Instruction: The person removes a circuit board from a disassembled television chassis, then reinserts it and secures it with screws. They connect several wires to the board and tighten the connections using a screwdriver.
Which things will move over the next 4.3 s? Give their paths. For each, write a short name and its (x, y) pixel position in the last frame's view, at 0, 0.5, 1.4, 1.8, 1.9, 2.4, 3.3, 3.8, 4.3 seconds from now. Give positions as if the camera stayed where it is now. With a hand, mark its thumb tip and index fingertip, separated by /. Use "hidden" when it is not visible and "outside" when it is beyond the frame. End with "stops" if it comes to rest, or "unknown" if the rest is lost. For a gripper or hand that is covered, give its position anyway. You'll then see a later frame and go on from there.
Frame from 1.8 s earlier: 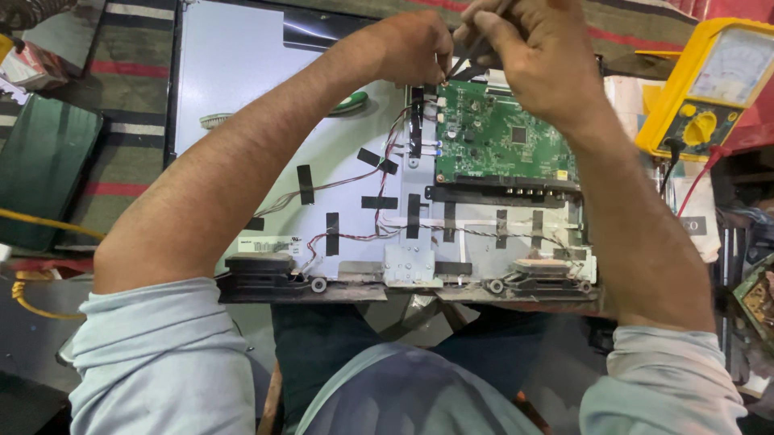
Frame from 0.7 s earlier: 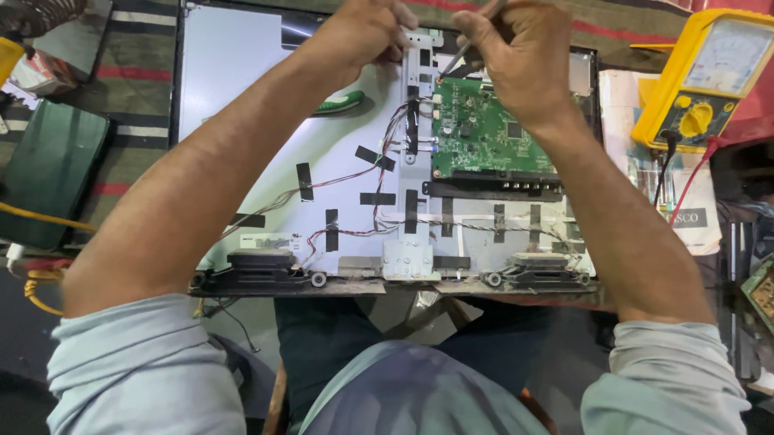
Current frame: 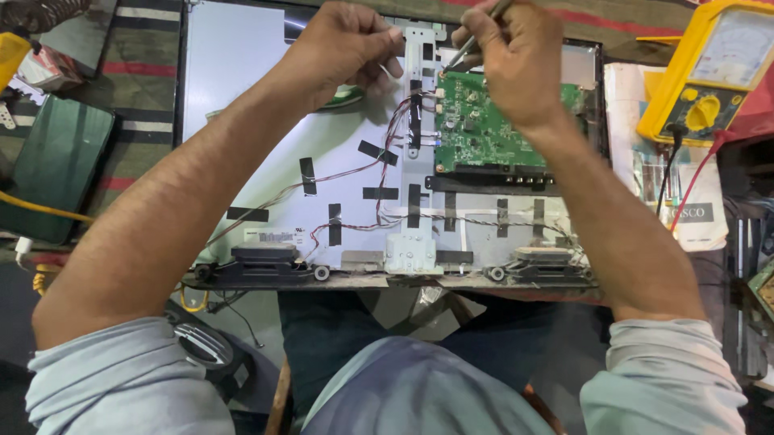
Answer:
screwdriver with orange handle: (497, 11) (502, 14) (621, 9) (589, 24) (577, 30) (556, 82) (536, 117) (527, 124) (526, 130)
small metal screw: hidden hidden (437, 49) (436, 59) (436, 64) (434, 113) (430, 181) hidden hidden
left hand: (397, 31)/(395, 49) (399, 18)/(394, 34) (426, 31)/(440, 57) (425, 42)/(437, 72) (427, 46)/(437, 78) (432, 85)/(430, 112) (424, 176)/(433, 173) (443, 187)/(440, 172) (444, 188)/(435, 178)
right hand: (467, 12)/(460, 28) (473, 20)/(466, 34) (550, 18)/(537, 18) (525, 34)/(503, 34) (521, 42)/(498, 45) (504, 101)/(493, 106) (467, 155)/(462, 159) (466, 154)/(458, 158) (463, 162)/(450, 161)

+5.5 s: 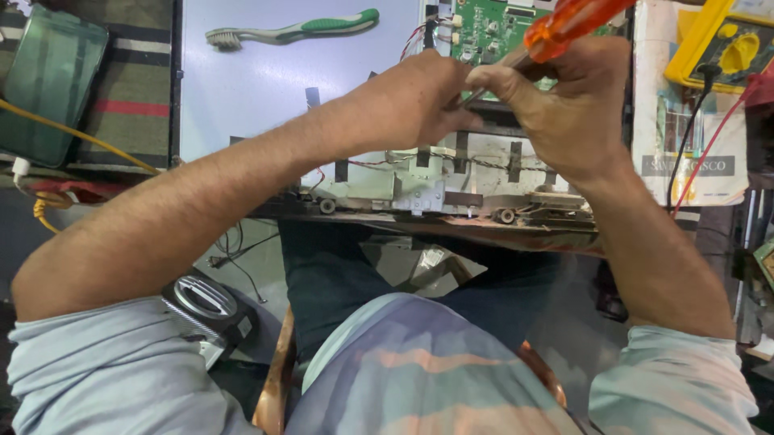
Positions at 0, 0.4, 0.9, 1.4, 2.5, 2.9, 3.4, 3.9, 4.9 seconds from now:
screwdriver with orange handle: (547, 39) (537, 34) (558, 30) (571, 32) (557, 39) (573, 26) (576, 20) (549, 20) (544, 56)
green and white toothbrush: (293, 31) (293, 31) (293, 31) (293, 31) (293, 31) (308, 25) (160, 7) (136, 37) (135, 61)
left hand: (470, 117)/(455, 104) (474, 112)/(463, 102) (479, 111)/(465, 105) (483, 111)/(465, 111) (455, 104)/(454, 90) (301, 30)/(297, 18) (142, 26)/(139, 17) (157, 50)/(119, 39) (437, 87)/(430, 79)
right hand: (484, 60)/(485, 68) (490, 62)/(500, 52) (508, 46)/(522, 17) (544, 41)/(539, 10) (538, 39)/(532, 22) (552, 35)/(536, 12) (549, 36)/(539, 13) (519, 44)/(508, 22) (528, 72)/(538, 71)

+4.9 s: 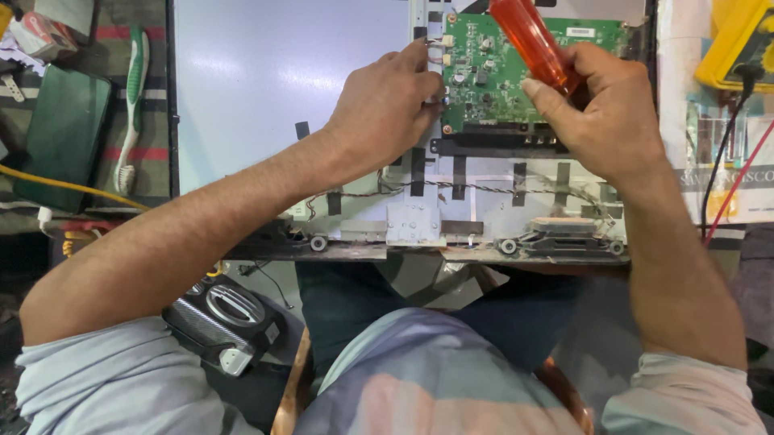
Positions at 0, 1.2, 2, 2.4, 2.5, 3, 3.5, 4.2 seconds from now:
left hand: (433, 109)/(425, 101) (432, 108)/(430, 96) (439, 97)/(430, 86) (442, 96)/(435, 74) (442, 96)/(436, 74) (452, 89)/(447, 61) (449, 89)/(446, 61) (452, 93)/(442, 65)
right hand: (530, 88)/(542, 85) (514, 85)/(523, 82) (512, 82)/(516, 77) (515, 83)/(519, 78) (516, 83)/(519, 78) (523, 78)/(528, 77) stops

